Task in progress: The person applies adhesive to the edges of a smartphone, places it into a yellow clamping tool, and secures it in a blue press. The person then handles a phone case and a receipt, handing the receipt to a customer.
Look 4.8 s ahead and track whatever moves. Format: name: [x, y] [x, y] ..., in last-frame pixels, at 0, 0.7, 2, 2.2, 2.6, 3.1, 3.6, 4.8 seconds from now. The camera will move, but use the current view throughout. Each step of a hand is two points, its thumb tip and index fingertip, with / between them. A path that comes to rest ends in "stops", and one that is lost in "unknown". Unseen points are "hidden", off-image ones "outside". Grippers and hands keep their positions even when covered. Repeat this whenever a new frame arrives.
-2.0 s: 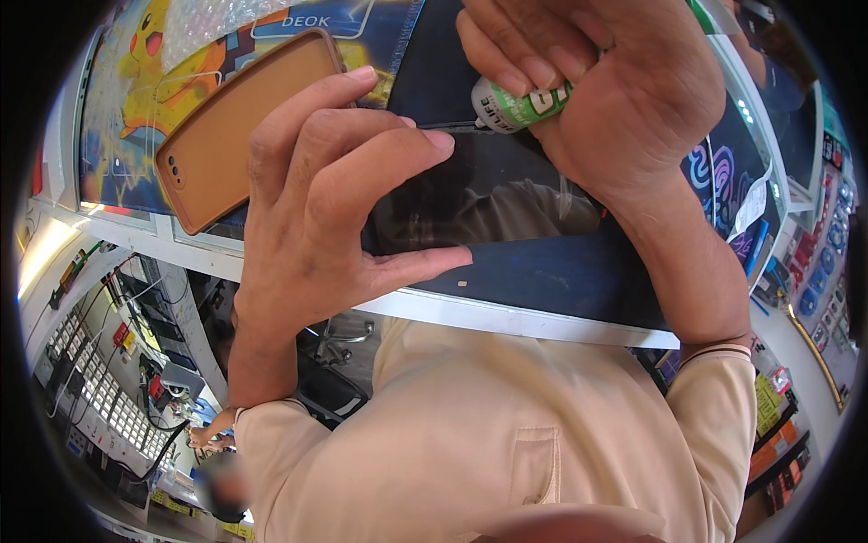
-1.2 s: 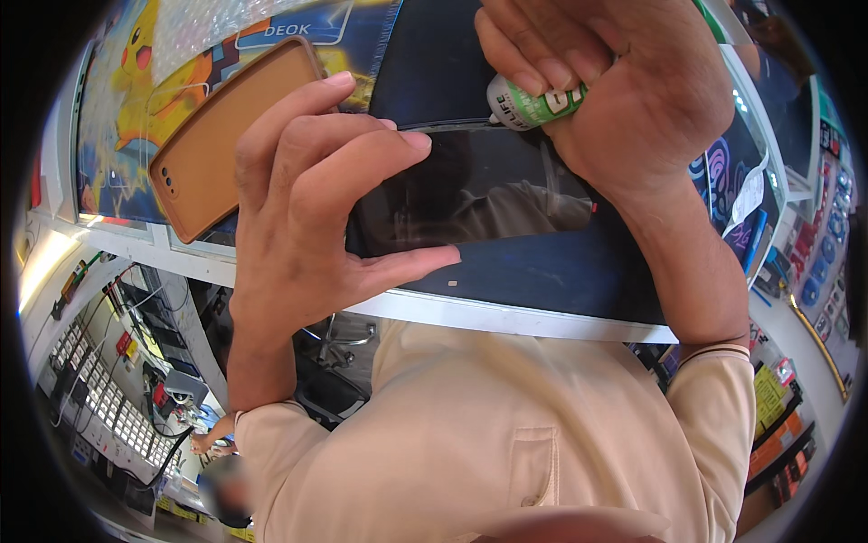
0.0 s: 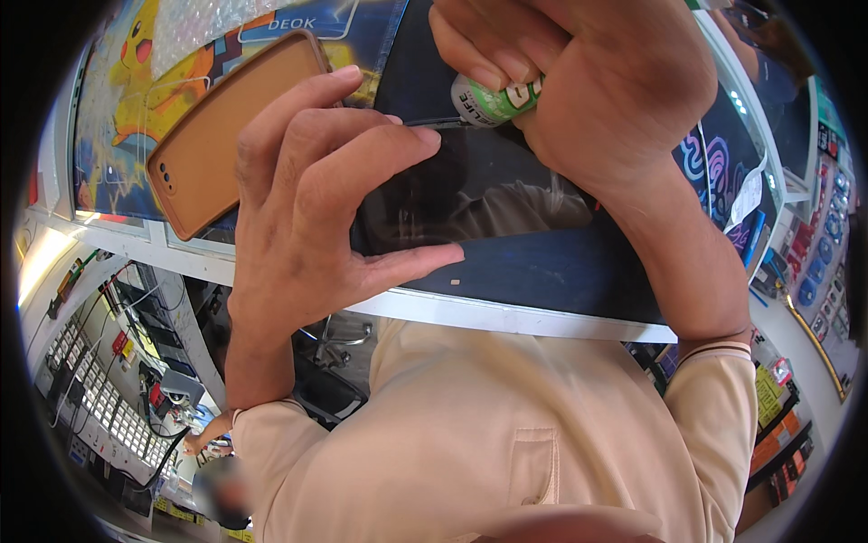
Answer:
black smartphone: [471, 186] [470, 184] [481, 182] [481, 183] [483, 182] [482, 182] [483, 180] [469, 160]
green and white glue tube: [503, 96] [558, 85] [652, 103] [659, 105] [676, 113] [674, 114] [690, 120] [736, 288]
left hand: [429, 238]/[414, 134] [424, 240]/[404, 139] [428, 240]/[410, 147] [427, 240]/[409, 143] [432, 246]/[401, 143] [429, 245]/[397, 145] [432, 246]/[391, 142] [419, 209]/[405, 97]

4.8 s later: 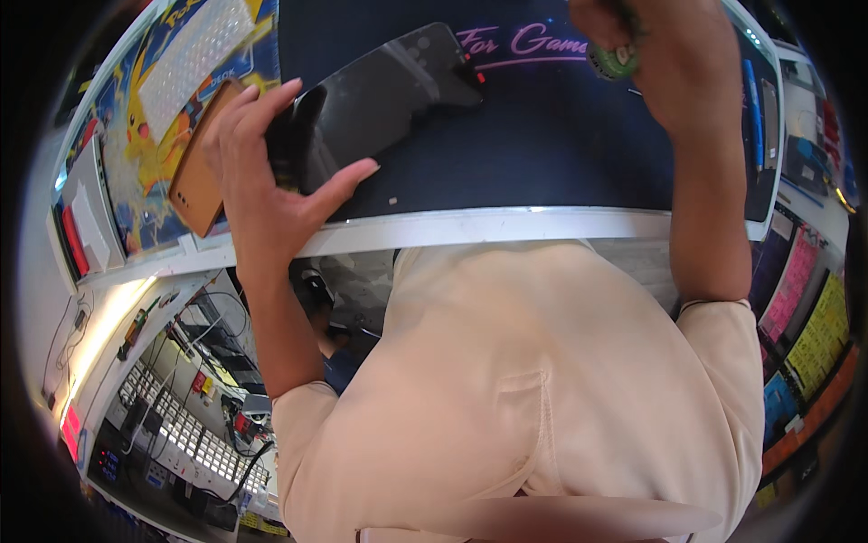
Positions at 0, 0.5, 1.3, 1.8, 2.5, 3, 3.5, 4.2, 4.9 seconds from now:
black smartphone: [376, 106] [383, 101] [363, 115] [368, 109] [373, 109] [380, 104] [388, 101] [393, 101] [393, 109]
green and white glue tube: [614, 54] [586, 130] [456, 163] [457, 165] [472, 145] [504, 128] [532, 113] [553, 98] [562, 101]
left hand: [364, 161]/[295, 86] [382, 150]/[313, 90] [374, 153]/[321, 87] [371, 151]/[315, 84] [374, 157]/[315, 87] [376, 158]/[315, 87] [374, 158]/[316, 87] [372, 161]/[316, 89] [374, 169]/[316, 94]

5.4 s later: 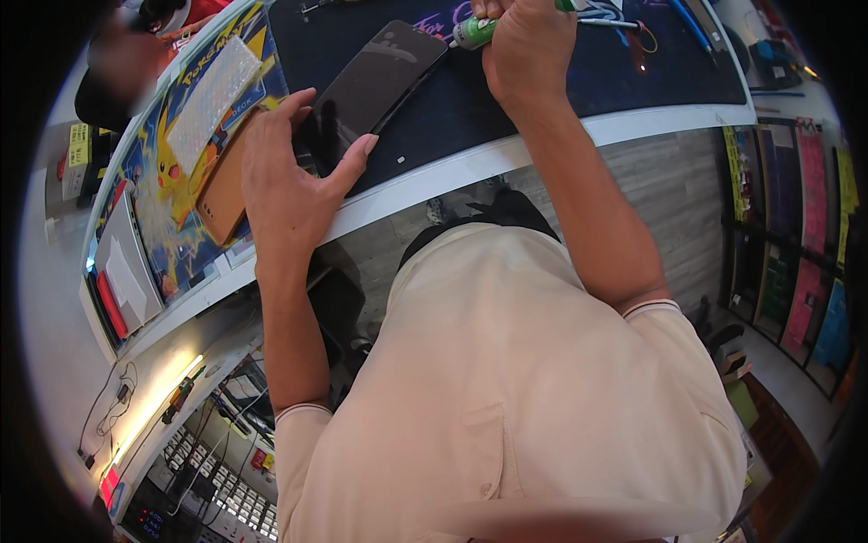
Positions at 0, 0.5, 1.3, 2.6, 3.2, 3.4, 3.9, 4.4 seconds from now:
green and white glue tube: [483, 29] [475, 28] [487, 29] [572, 20] outside [510, 27] [546, 46] [546, 46]
left hand: [369, 139]/[311, 95] [368, 142]/[311, 96] [369, 141]/[311, 94] [371, 155]/[356, 106] [376, 109]/[327, 75] [371, 106]/[323, 90] [390, 168]/[313, 127] [403, 156]/[329, 120]
right hand: outside outside outside outside [471, 3]/outside [489, 44]/[489, 20] [475, 62]/[434, 10] [464, 52]/[406, 30]

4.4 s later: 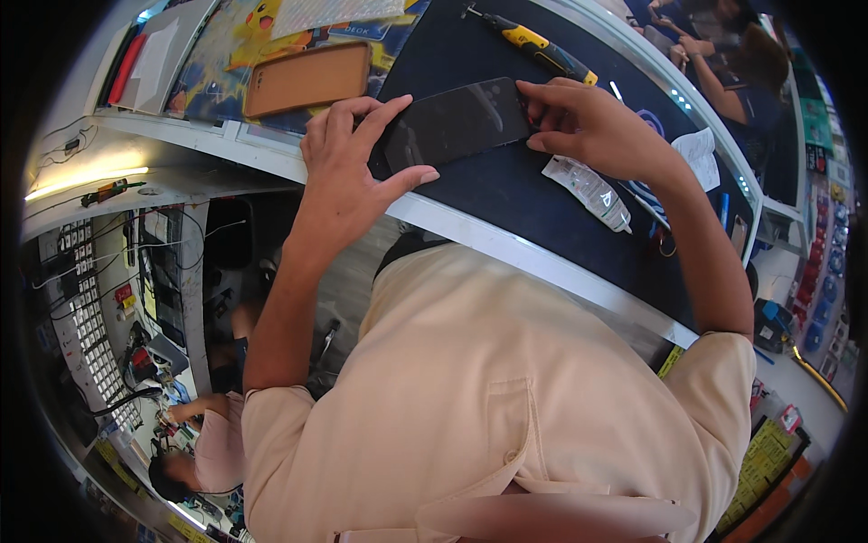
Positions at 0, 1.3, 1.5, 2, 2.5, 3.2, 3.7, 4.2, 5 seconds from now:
black smartphone: [454, 125] [459, 122] [447, 125] [562, 135] [583, 209] [393, 176] [367, 236] [333, 350] [288, 375]
white paper receipt: [697, 157] [697, 157] [697, 157] [697, 157] [697, 157] [697, 157] [697, 157] [697, 157] [687, 113]
left hand: [428, 177]/[406, 104] [450, 136]/[439, 76] [448, 127]/[428, 89] [538, 170]/[519, 131] [522, 235]/[523, 205] [340, 231]/[307, 201] [347, 299]/[359, 293] [306, 358]/[307, 309] [271, 380]/[276, 356]
right hand: [540, 145]/[520, 91] [550, 124]/[532, 92] [594, 170]/[577, 143] [547, 169]/[531, 123] [572, 219]/[572, 174] [430, 205]/[417, 136] [356, 274]/[351, 212] [358, 366]/[356, 337] [711, 103]/[713, 87]

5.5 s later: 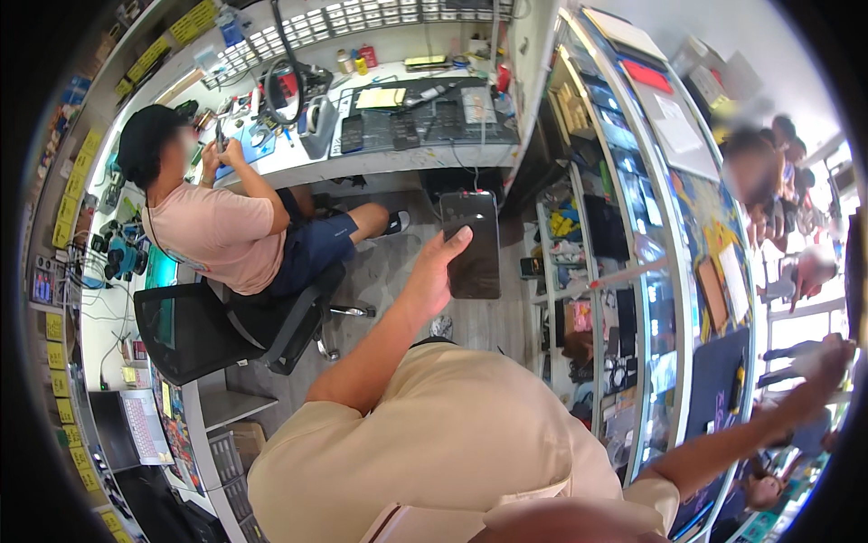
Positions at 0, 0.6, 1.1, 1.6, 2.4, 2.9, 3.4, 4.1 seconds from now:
black smartphone: [471, 244] [305, 280] [340, 273] [363, 178] [351, 188] [356, 157] [392, 145] [519, 215]
white paper receipt: [623, 349] [378, 136] [370, 122] stops
left hand: [464, 231]/[476, 225] [289, 280]/[294, 272] [323, 268]/[327, 274] [341, 174]/[339, 181] [338, 199]/[334, 208] [340, 151]/[347, 161] [332, 138]/[343, 143] [490, 174]/[505, 189]

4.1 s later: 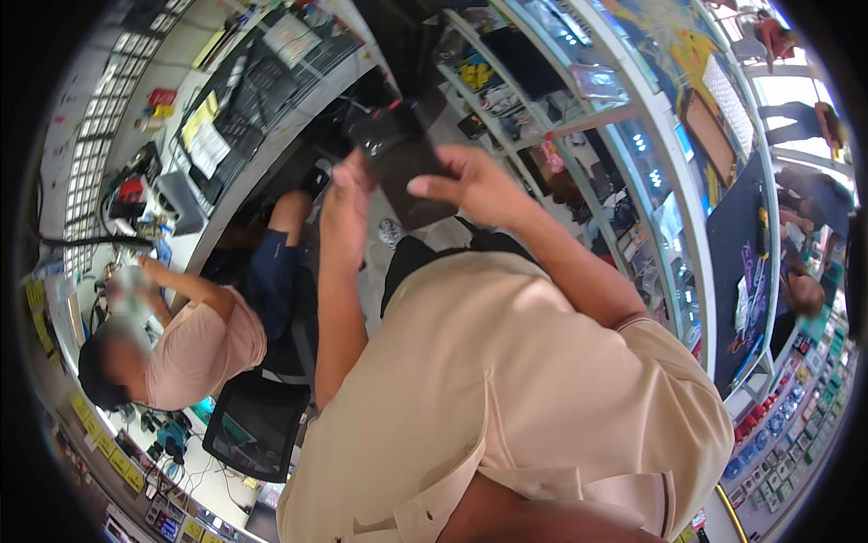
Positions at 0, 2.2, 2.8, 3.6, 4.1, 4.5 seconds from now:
black smartphone: [404, 166] [343, 230] [343, 219] [344, 192] [346, 167] [399, 172]
left hand: [332, 158]/[369, 141] [291, 208]/[314, 193] [281, 204]/[313, 188] [299, 215]/[329, 199] [348, 217]/[322, 193] [367, 227]/[334, 219]
right hand: [414, 186]/[408, 172] [357, 235]/[356, 227] [356, 228]/[357, 220] [352, 202]/[351, 195] [368, 187]/[336, 169] [408, 181]/[393, 150]

